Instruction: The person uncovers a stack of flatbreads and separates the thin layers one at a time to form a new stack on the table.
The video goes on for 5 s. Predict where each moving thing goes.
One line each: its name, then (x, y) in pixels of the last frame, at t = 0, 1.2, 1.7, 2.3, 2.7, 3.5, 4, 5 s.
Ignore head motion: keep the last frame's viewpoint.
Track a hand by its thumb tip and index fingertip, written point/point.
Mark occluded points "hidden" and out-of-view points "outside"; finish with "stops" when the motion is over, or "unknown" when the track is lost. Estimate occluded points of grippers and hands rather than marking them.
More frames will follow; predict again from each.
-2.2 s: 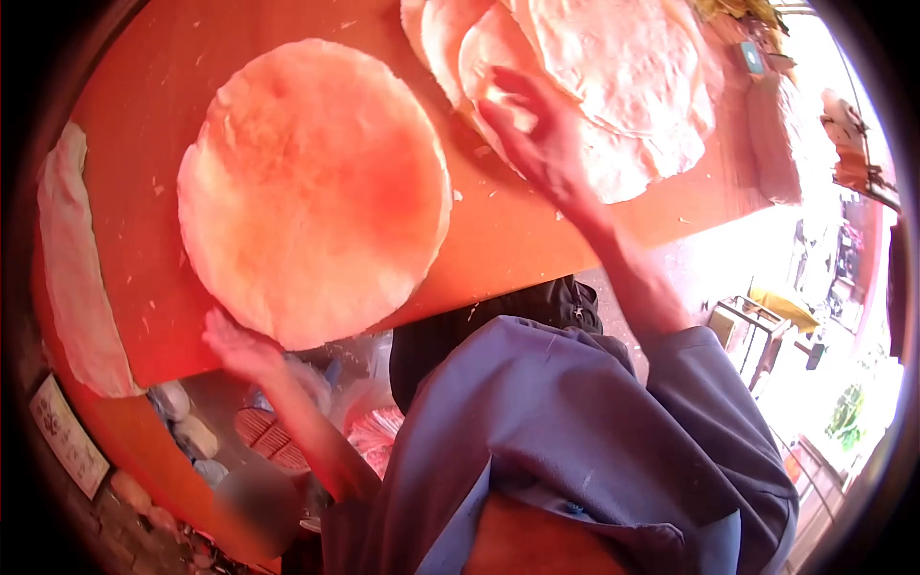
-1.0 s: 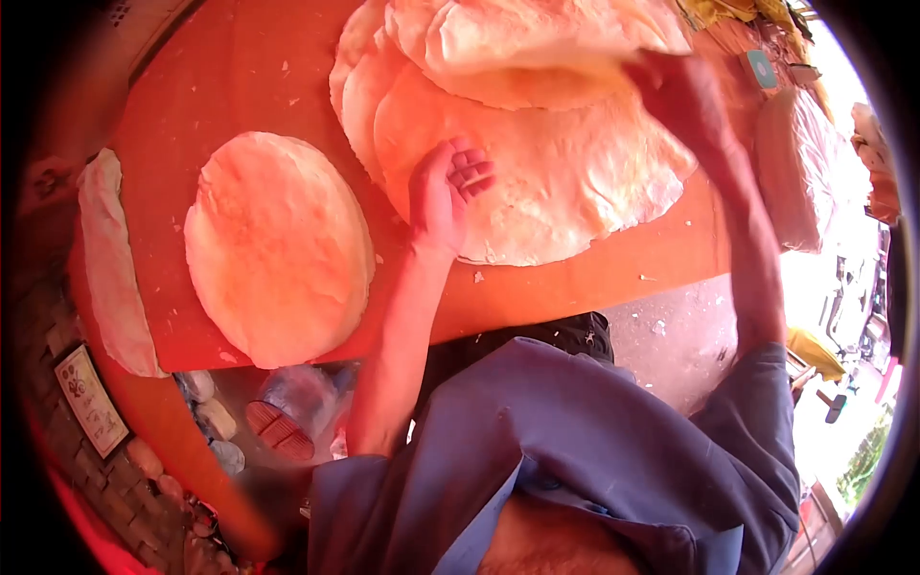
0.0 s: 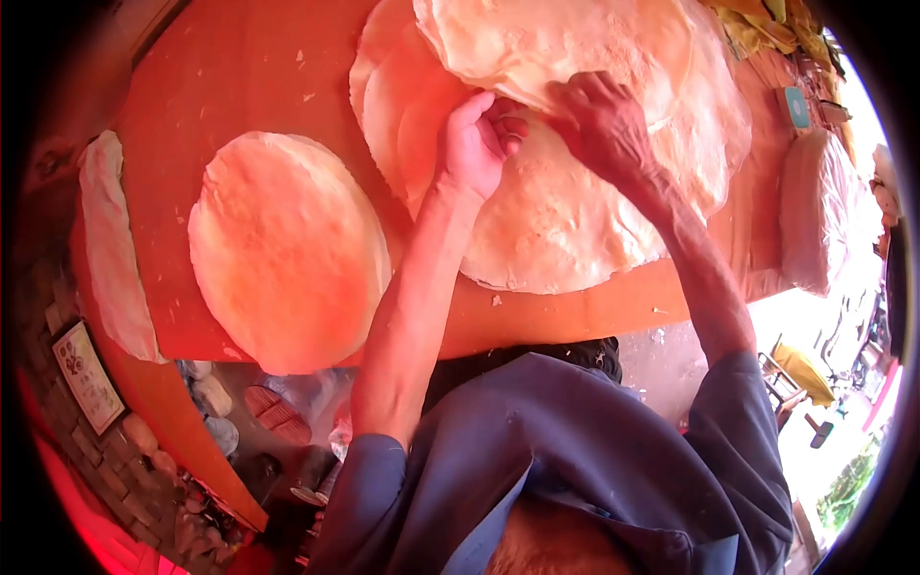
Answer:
bunch of thin round flatbreads: (546, 43) hidden (535, 186) (543, 215) (589, 125) (555, 193) (604, 165) (621, 243)
left hand: (485, 93)/(503, 95) (484, 147)/(492, 141) (467, 278)/(474, 271) (471, 286)/(505, 263) (481, 288)/(490, 260) (481, 277)/(498, 256) (479, 295)/(483, 282) (391, 299)/(434, 236)
right hand: (554, 113)/(558, 92) (645, 55)/(627, 37) (595, 251)/(576, 232) (544, 299)/(549, 263) (698, 228)/(664, 202) (556, 299)/(562, 263) (679, 241)/(672, 217) (648, 286)/(665, 286)

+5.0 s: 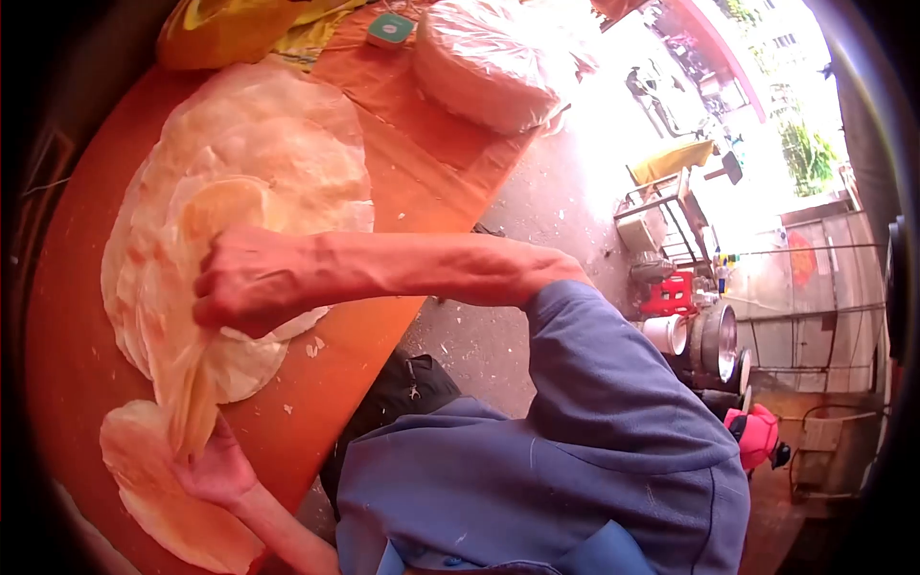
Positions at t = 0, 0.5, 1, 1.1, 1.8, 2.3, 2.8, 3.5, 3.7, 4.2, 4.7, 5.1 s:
bunch of thin round flatbreads: (201, 316) (184, 268) (250, 287) (248, 286) (164, 498) (180, 500) (176, 491) stops
bunch of thin round flatbreads: hidden hidden hidden hidden hidden (253, 237) (253, 237) (230, 204) (213, 194) (211, 293) (204, 308) (200, 323)
left hand: (171, 451)/(172, 402) (176, 424)/(173, 399) (209, 371)/(203, 369) (211, 369)/(206, 368) (179, 573)/(168, 565) (193, 568)/(179, 574) (198, 518)/(173, 512) (218, 395)/(219, 387) (233, 384)/(228, 376) (236, 386)/(223, 372) (213, 373)/(214, 359) (212, 378)/(213, 358)
right hand: (227, 320)/(231, 308) (262, 146)/(233, 142) (302, 205)/(304, 199) (306, 201)/(306, 198) (108, 395)/(104, 380) (173, 446)/(150, 411) (320, 317)/(285, 285) (282, 229)/(263, 228) (197, 171)/(175, 179) (242, 329)/(230, 333) (228, 355)/(223, 348) (147, 216)/(133, 206)

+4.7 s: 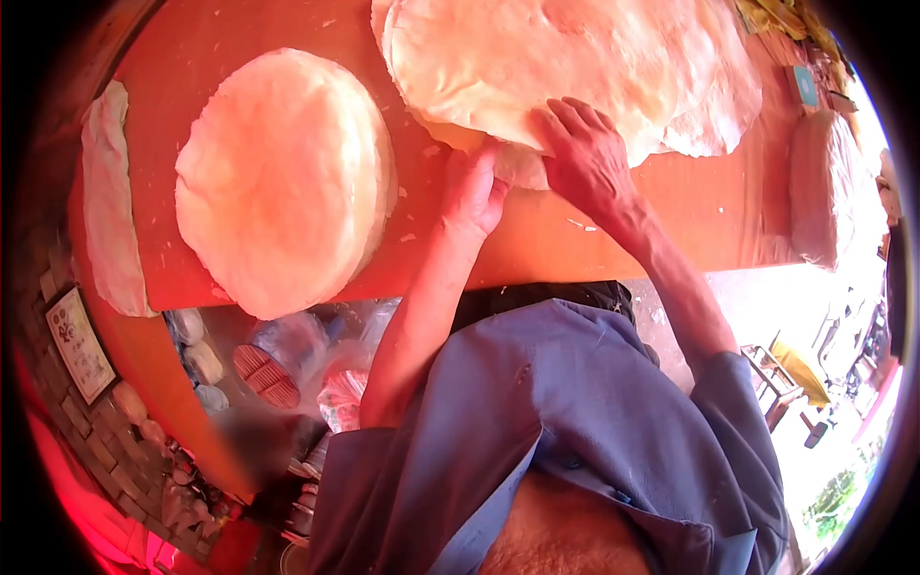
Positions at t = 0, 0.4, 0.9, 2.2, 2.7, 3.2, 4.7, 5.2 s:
bunch of thin round flatbreads: (525, 69) (533, 81) (534, 65) (602, 36) (605, 26) (605, 25) (666, 56) (668, 54)
left hand: (496, 130)/(498, 117) (488, 132)/(499, 116) (456, 135)/(496, 119) (570, 83)/(572, 79) (597, 82)/(606, 81) (599, 76)/(603, 73) (615, 117)/(612, 111) (636, 109)/(638, 106)
right hand: (546, 140)/(548, 128) (748, 25)/outside (529, 150)/(520, 131) (714, 18)/(698, 2) (657, 83)/(643, 64) (623, 77)/(625, 58) outside (761, 18)/(759, 11)

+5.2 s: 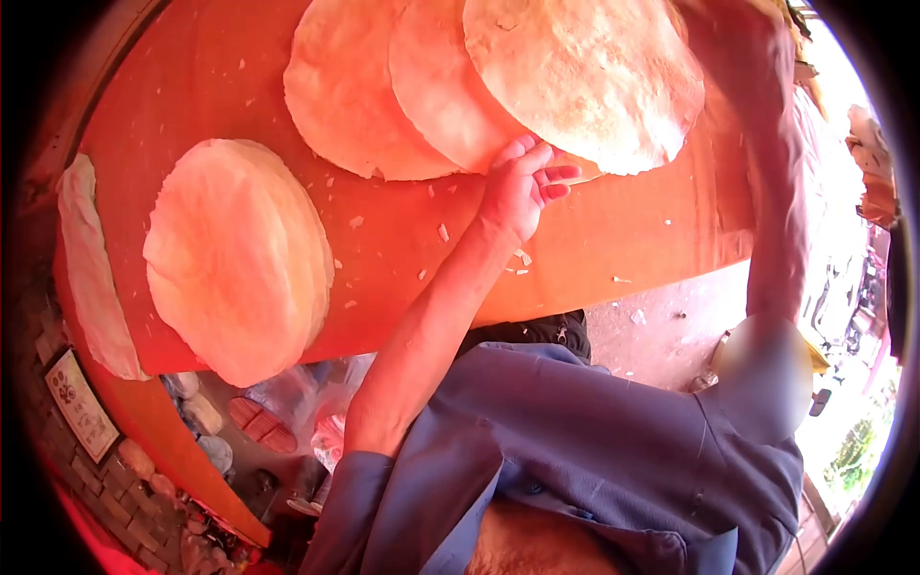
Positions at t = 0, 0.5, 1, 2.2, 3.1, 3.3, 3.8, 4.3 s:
bunch of thin round flatbreads: (582, 72) (590, 72) (585, 40) (533, 68) (485, 153) (470, 162) (461, 159) (446, 159)
left hand: (548, 145)/(552, 139) (555, 142)/(566, 139) (525, 164)/(529, 152) (492, 142)/(504, 155) (349, 257)/(400, 195) (321, 226)/(357, 195) (346, 214)/(348, 193) (314, 219)/(306, 205)
right hand: (675, 7)/outside (592, 147)/(596, 123) (654, 86)/(656, 82) (558, 166)/(548, 133) (499, 281)/(500, 268) (666, 211)/(651, 175) (582, 98)/(571, 99) (605, 44)/(601, 33)

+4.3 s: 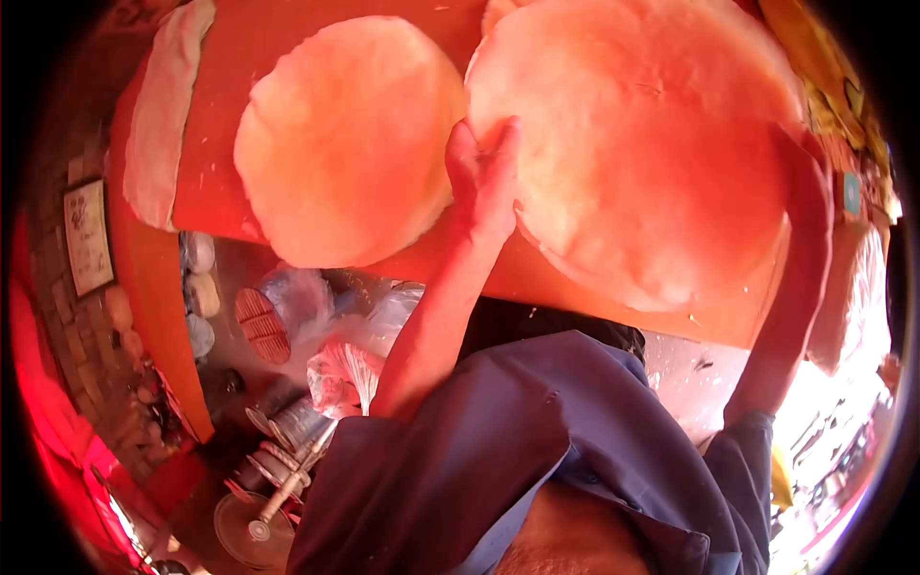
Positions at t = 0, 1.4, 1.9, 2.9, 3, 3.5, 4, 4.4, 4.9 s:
bunch of thin round flatbreads: (632, 144) (360, 149) (356, 133) stops
bunch of thin round flatbreads: hidden (598, 85) (598, 85) (709, 72) (758, 87) (724, 86) (749, 96) (819, 117) (702, 176)
left hand: (512, 125)/(498, 112) (246, 202)/(268, 184) (251, 258)/(273, 238) (534, 237)/(561, 248) (551, 233)/(577, 245) (563, 219)/(585, 232) (560, 221)/(582, 233) (615, 196)/(638, 221) (619, 164)/(651, 158)
right hand: (776, 126)/(772, 116) (460, 53)/(453, 58) (713, 117)/(710, 115) (766, 71)/(760, 76) (808, 84)/(799, 80) (792, 147)/(792, 156) (807, 145)/(802, 145) unknown

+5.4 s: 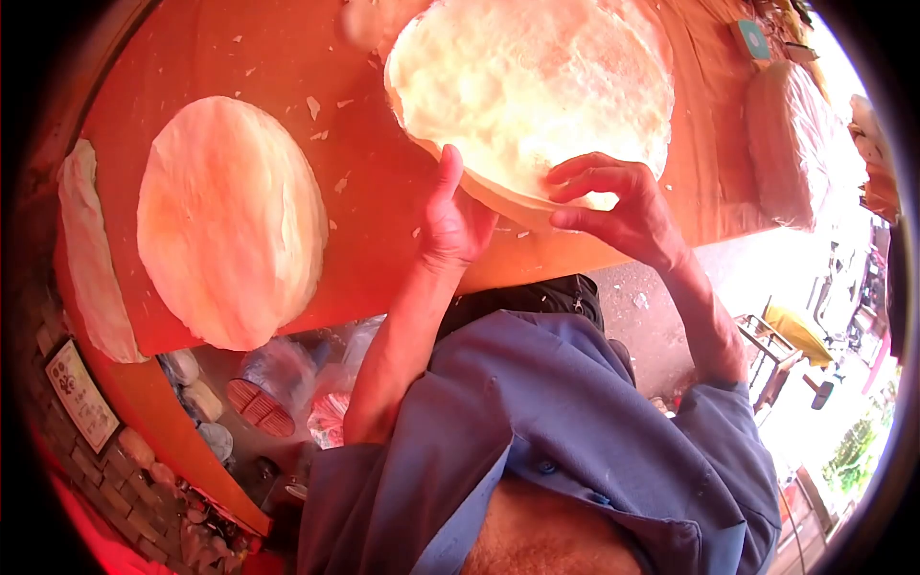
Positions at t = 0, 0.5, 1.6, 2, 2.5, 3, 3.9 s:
left hand: (445, 148)/(480, 116) (474, 150)/(495, 113) (486, 193)/(481, 150) (437, 173)/(474, 143) (477, 177)/(488, 148) (471, 168)/(478, 147) (465, 176)/(479, 164)
right hand: (559, 220)/(561, 197) (547, 214)/(553, 181) (697, 74)/(698, 59) (517, 214)/(527, 189) (539, 209)/(541, 191) (651, 116)/(650, 102) (504, 211)/(504, 202)

